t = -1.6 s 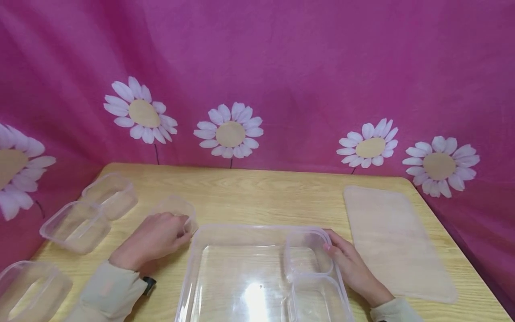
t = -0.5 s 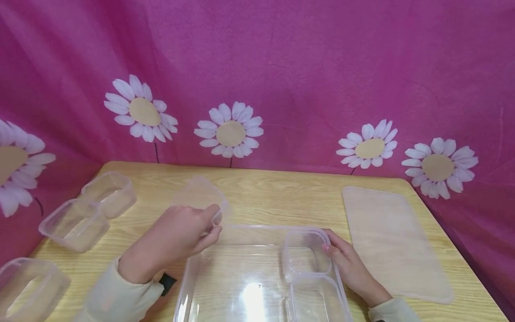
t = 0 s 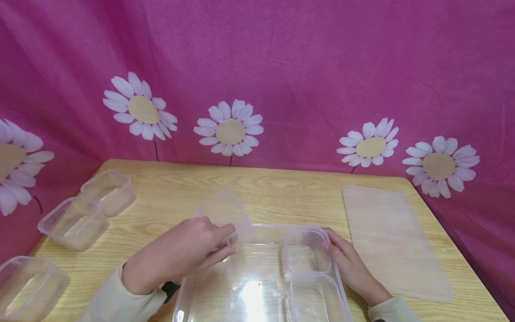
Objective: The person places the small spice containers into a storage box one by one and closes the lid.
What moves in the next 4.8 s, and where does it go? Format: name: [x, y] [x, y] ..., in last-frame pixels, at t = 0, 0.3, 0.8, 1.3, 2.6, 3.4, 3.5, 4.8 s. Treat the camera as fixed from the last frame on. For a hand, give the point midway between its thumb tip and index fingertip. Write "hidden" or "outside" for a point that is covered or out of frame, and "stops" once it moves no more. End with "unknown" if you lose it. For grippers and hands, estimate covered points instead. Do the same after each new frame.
small clear plastic container: [223, 221] [230, 229] [230, 247] [229, 252] [274, 259] [253, 272] [258, 274] [267, 295]
left hand: [235, 246] [236, 256] [233, 260] [229, 265] [277, 280] [251, 290] [254, 296] [259, 320]

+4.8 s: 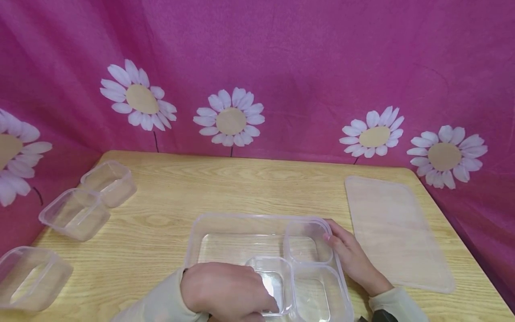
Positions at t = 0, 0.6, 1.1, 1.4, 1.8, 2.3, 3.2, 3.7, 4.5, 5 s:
left hand: [260, 311] [270, 319] outside outside outside [274, 315] [264, 237] [228, 186] [171, 167] [146, 163]

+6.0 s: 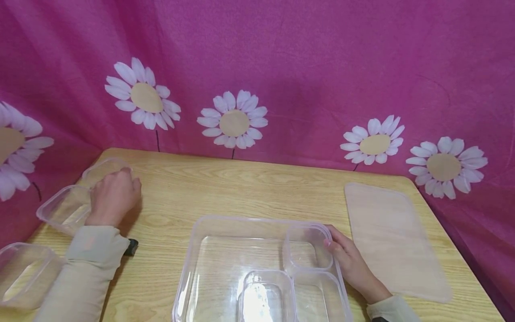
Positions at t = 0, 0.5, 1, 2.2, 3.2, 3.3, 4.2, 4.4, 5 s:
small clear plastic container: [109, 180] [110, 180] [111, 176] [113, 178] [114, 177] [115, 177] [132, 175] [136, 171] [154, 162]
left hand: [141, 181] [138, 181] [139, 181] [141, 184] [142, 183] [142, 183] [155, 180] [158, 177] [174, 174]

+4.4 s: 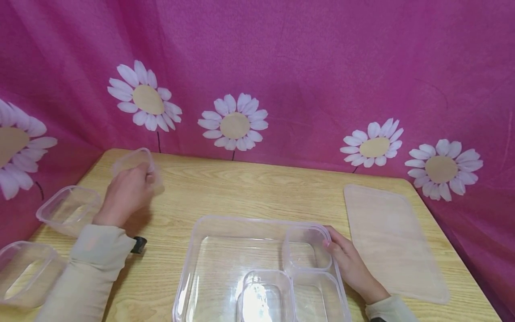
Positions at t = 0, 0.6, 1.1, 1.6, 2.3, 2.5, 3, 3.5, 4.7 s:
small clear plastic container: [138, 174] [157, 165] [177, 166] [201, 178] [230, 203] [243, 212] [250, 227] [256, 238] [258, 240]
left hand: [158, 179] [175, 177] [193, 182] [218, 197] [238, 226] [236, 234] [237, 244] [237, 247] [241, 256]

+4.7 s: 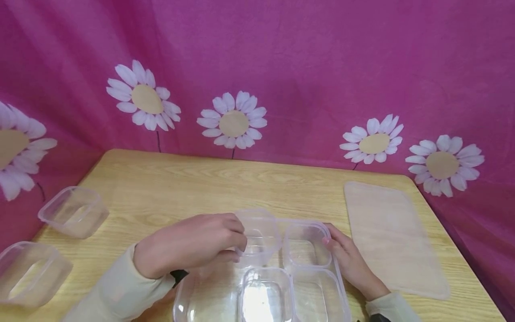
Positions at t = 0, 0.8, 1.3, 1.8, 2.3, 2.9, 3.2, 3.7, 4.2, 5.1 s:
small clear plastic container: [257, 238] [262, 241] [266, 243] [265, 243] [265, 243] [268, 239] [268, 240] [265, 244] stops
left hand: [241, 254] [240, 242] [245, 252] [247, 251] [247, 257] [252, 263] [252, 262] [245, 263] [250, 264] [256, 251]

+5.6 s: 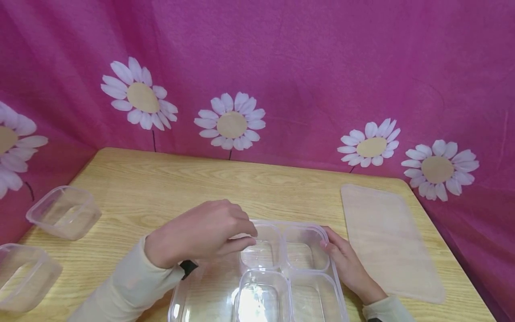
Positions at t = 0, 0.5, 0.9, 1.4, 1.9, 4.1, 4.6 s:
small clear plastic container: [64, 213] [64, 213] [64, 213] [64, 213] [64, 213] [71, 210] [75, 209]
left hand: [256, 239] [239, 219] [207, 200] [163, 185] [132, 191] [106, 212] [108, 211]

